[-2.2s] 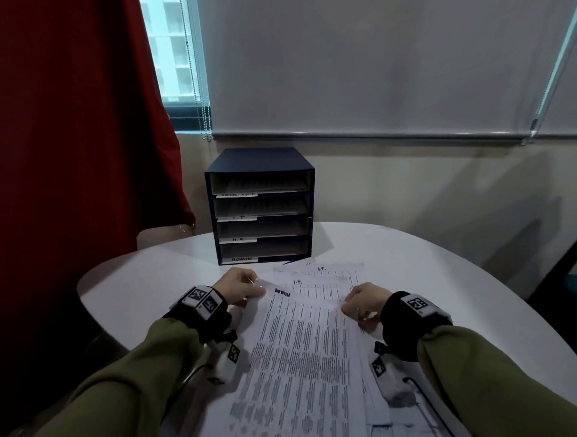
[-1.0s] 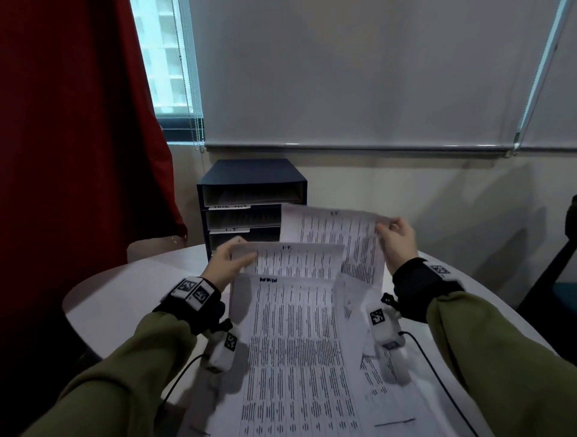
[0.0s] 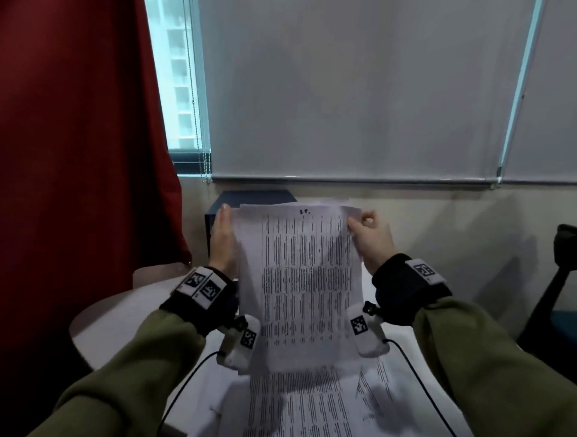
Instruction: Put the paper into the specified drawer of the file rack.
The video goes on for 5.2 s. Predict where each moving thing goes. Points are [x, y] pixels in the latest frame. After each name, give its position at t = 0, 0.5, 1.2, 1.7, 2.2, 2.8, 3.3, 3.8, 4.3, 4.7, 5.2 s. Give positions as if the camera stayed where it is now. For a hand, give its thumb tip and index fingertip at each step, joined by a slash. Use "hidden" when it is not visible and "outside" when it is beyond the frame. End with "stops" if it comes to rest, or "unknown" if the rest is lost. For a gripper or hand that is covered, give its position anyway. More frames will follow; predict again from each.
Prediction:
printed sheet marked IT: [299, 287] [291, 288] [266, 281] [263, 255] [257, 245] hidden hidden hidden hidden hidden hidden
pair of printed sheets marked ADMIN: [296, 404] [296, 404] [296, 404] [296, 404] [296, 404] [296, 404] [309, 380] [311, 389] [308, 378] [305, 333] [298, 291]
left hand: [235, 199]/[247, 213] [257, 295]/[246, 284] [223, 290]/[223, 286] [231, 260]/[229, 263] [220, 259]/[222, 253] [254, 327]/[262, 326] [281, 300]/[281, 305] [277, 313]/[276, 306] [278, 332]/[264, 343] [262, 292]/[263, 290] [261, 303]/[253, 287]
right hand: [348, 217]/[355, 217] [326, 295]/[324, 285] [301, 294]/[301, 290] [304, 267]/[301, 265] [295, 252]/[290, 250] [337, 345]/[331, 334] [349, 340]/[347, 336] [355, 349]/[346, 347] [354, 338]/[346, 333] [348, 308]/[347, 308] [330, 304]/[330, 294]

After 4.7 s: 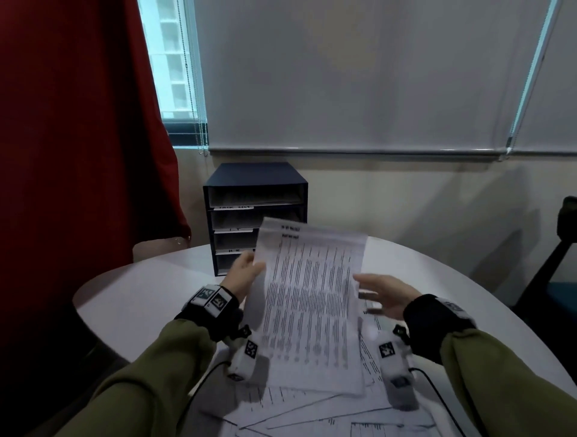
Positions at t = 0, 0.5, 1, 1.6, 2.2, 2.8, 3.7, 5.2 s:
pair of printed sheets marked ADMIN: [308, 302] [304, 259] [272, 295] [263, 270] [260, 258] hidden hidden hidden
pair of printed sheets marked TASK LIST: hidden [286, 353] [286, 353] [286, 353] [286, 353] [285, 352] [307, 379] [283, 402]
printed sheet marked H.R.: hidden hidden hidden hidden hidden [331, 289] [307, 293] [297, 315]
left hand: [263, 264]/[265, 261] [263, 274]/[255, 258] [223, 299]/[225, 300] [228, 273]/[228, 274] [227, 265]/[228, 261] [237, 294]/[241, 287] [262, 283]/[267, 283] [253, 339]/[258, 327]
right hand: [350, 279]/[349, 279] [332, 275]/[333, 265] [321, 304]/[320, 300] [301, 271]/[300, 275] [296, 255]/[295, 252] [331, 311]/[326, 310] [360, 322]/[351, 318] [348, 300]/[340, 299]

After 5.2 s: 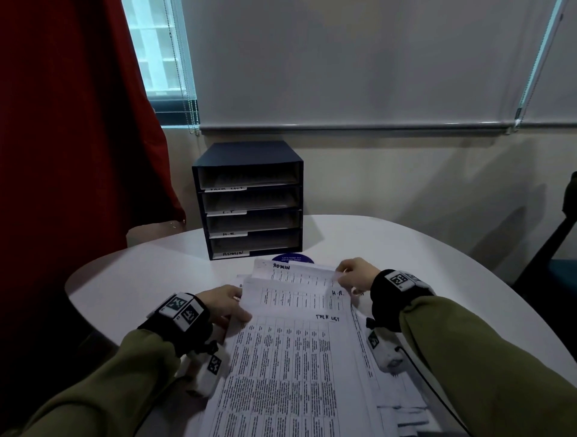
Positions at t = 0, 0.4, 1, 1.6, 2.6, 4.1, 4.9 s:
pair of printed sheets marked TASK LIST: [279, 383] [271, 376] [260, 382] [267, 379] [258, 376] [323, 259] [284, 246]
printed sheet marked H.R.: [293, 298] [293, 290] [275, 297] [279, 290] [269, 296] hidden [288, 320]
printed sheet marked ADMIN: [296, 273] [292, 268] [271, 276] [277, 269] [266, 277] hidden hidden
printed sheet marked IT: hidden hidden [329, 284] [309, 262] [294, 269] hidden hidden
left hand: [247, 323]/[253, 311] [248, 299]/[245, 297] [229, 313]/[231, 295] [230, 311]/[234, 297] [222, 313]/[226, 296] [244, 165]/[242, 167] [234, 209]/[224, 198]
right hand: [345, 282]/[337, 282] [345, 282]/[334, 282] [348, 286]/[351, 280] [338, 279]/[336, 272] [358, 296]/[360, 290] [366, 165]/[373, 165] [329, 195]/[350, 183]

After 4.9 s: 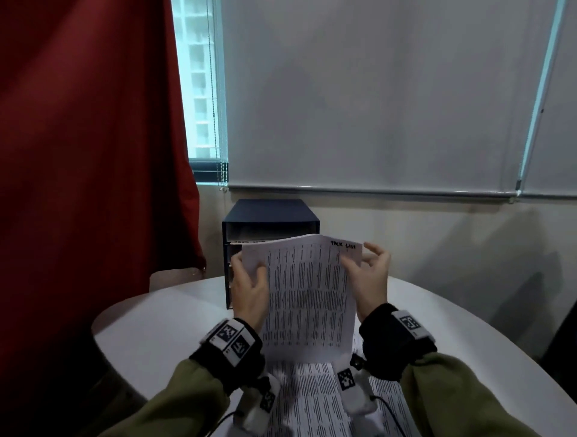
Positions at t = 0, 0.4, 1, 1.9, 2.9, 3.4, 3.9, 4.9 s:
pair of printed sheets marked TASK LIST: [302, 299] [296, 294] [279, 256] [272, 232] hidden hidden hidden hidden
printed sheet marked H.R.: [307, 392] [307, 392] [307, 392] [307, 392] [307, 392] [297, 394] [302, 401] [286, 415]
printed sheet marked ADMIN: hidden hidden [288, 325] [288, 325] [288, 325] [290, 324] [292, 331] [279, 345]
printed sheet marked IT: hidden hidden hidden [299, 310] [299, 310] [303, 311] [303, 316] [290, 331]
left hand: [260, 263]/[252, 252] [261, 314]/[256, 302] [236, 263]/[231, 265] [234, 234]/[239, 231] [252, 326]/[259, 313] [257, 324]/[256, 309] [253, 344]/[252, 334] [241, 363]/[235, 357]
right hand: [344, 255]/[362, 245] [335, 322]/[331, 309] [312, 264]/[315, 268] [302, 239]/[297, 242] [340, 354]/[341, 360] [343, 351]/[340, 354] [339, 334]/[340, 330] [376, 345]/[377, 342]

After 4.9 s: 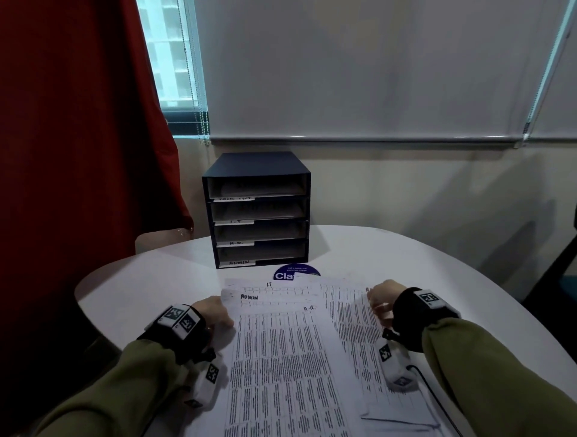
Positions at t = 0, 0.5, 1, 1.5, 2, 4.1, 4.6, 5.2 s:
printed sheet marked H.R.: [279, 365] [279, 383] [280, 383] [289, 369] [283, 336] hidden hidden hidden
printed sheet marked H.R.: [352, 324] [356, 327] [355, 319] [361, 279] [388, 247] [265, 246] [263, 231] [261, 231]
printed sheet marked ADMIN: [270, 302] [279, 311] [280, 309] [284, 305] stops
left hand: [232, 322]/[226, 315] [232, 331]/[237, 322] [236, 329]/[240, 317] [254, 318]/[247, 277] [260, 269]/[254, 266] [224, 252]/[222, 250] [226, 239]/[231, 235] [235, 285]/[233, 287]
right hand: [369, 298]/[370, 296] [387, 301]/[385, 304] [371, 287]/[372, 283] [394, 248]/[390, 244] [436, 210]/[445, 209] [303, 259]/[303, 258] [291, 238]/[287, 236] [340, 288]/[338, 293]

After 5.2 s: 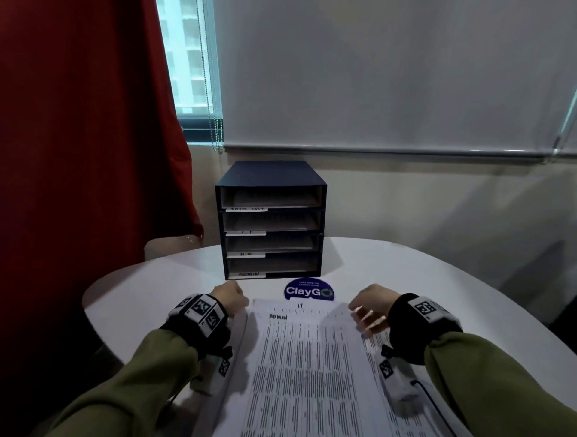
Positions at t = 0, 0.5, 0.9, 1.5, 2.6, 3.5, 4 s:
printed sheet marked ADMIN: [302, 378] [311, 387] [313, 388] [251, 397] [267, 420] [291, 405] [270, 305]
printed sheet marked ADMIN: hidden hidden hidden hidden [279, 317] [373, 275] [361, 307]
printed sheet marked IT: [302, 308] [302, 308] [309, 304] [255, 315] [275, 336] [284, 411] [284, 411]
left hand: [245, 300]/[243, 303] [262, 345]/[249, 346] [260, 338]/[253, 340] [197, 350]/[200, 343] [217, 372]/[216, 359] [250, 357]/[251, 326] [258, 229]/[257, 234]
right hand: [356, 310]/[354, 315] [363, 357]/[365, 353] [369, 357]/[361, 347] [383, 342]/[378, 341] [344, 342]/[346, 339] [428, 219]/[428, 214] [401, 209]/[411, 209]

